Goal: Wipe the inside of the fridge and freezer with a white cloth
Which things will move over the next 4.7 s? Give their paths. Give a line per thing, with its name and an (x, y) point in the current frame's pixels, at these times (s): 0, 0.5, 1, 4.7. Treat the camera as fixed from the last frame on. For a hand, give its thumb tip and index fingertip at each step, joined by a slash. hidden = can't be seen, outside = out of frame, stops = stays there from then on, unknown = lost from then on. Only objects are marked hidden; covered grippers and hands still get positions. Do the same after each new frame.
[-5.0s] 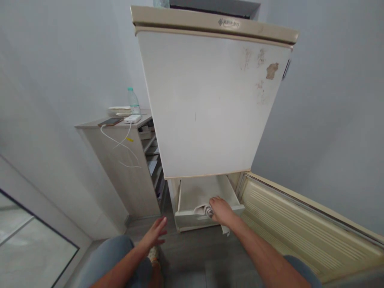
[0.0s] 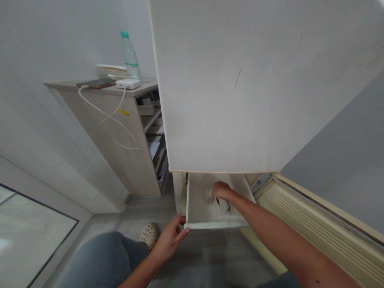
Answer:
white cloth: (215, 192) (216, 199) (232, 193) (228, 215)
white plastic freezer drawer: (218, 203) (217, 203) (218, 203) (214, 178)
left hand: (188, 228)/(187, 227) (189, 229)/(187, 227) (188, 228)/(187, 227) (169, 246)/(173, 242)

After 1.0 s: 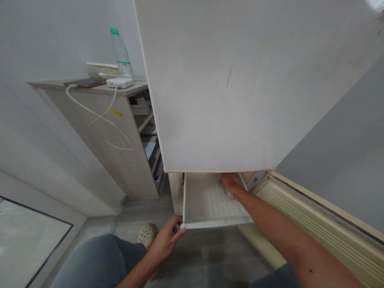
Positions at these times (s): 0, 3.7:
white cloth: (229, 192) (225, 214)
white plastic freezer drawer: (215, 202) (211, 177)
left hand: (185, 228)/(184, 228) (166, 247)/(170, 243)
right hand: (219, 184)/(218, 179) (235, 202)/(235, 199)

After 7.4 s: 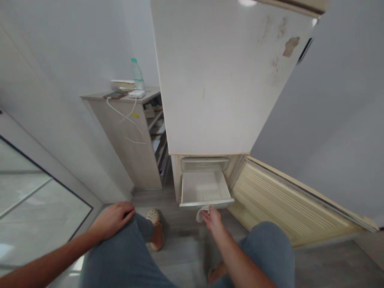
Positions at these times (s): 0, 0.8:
left hand: (136, 210)/(133, 216) (192, 205)/(190, 201)
right hand: (208, 203)/(209, 206) (215, 200)/(217, 197)

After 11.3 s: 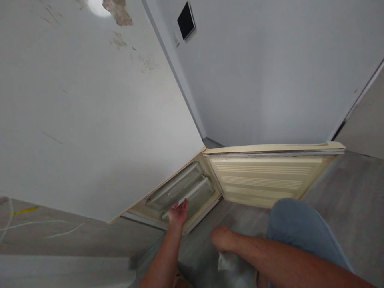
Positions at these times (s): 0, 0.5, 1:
white cloth: hidden (212, 238) (190, 229)

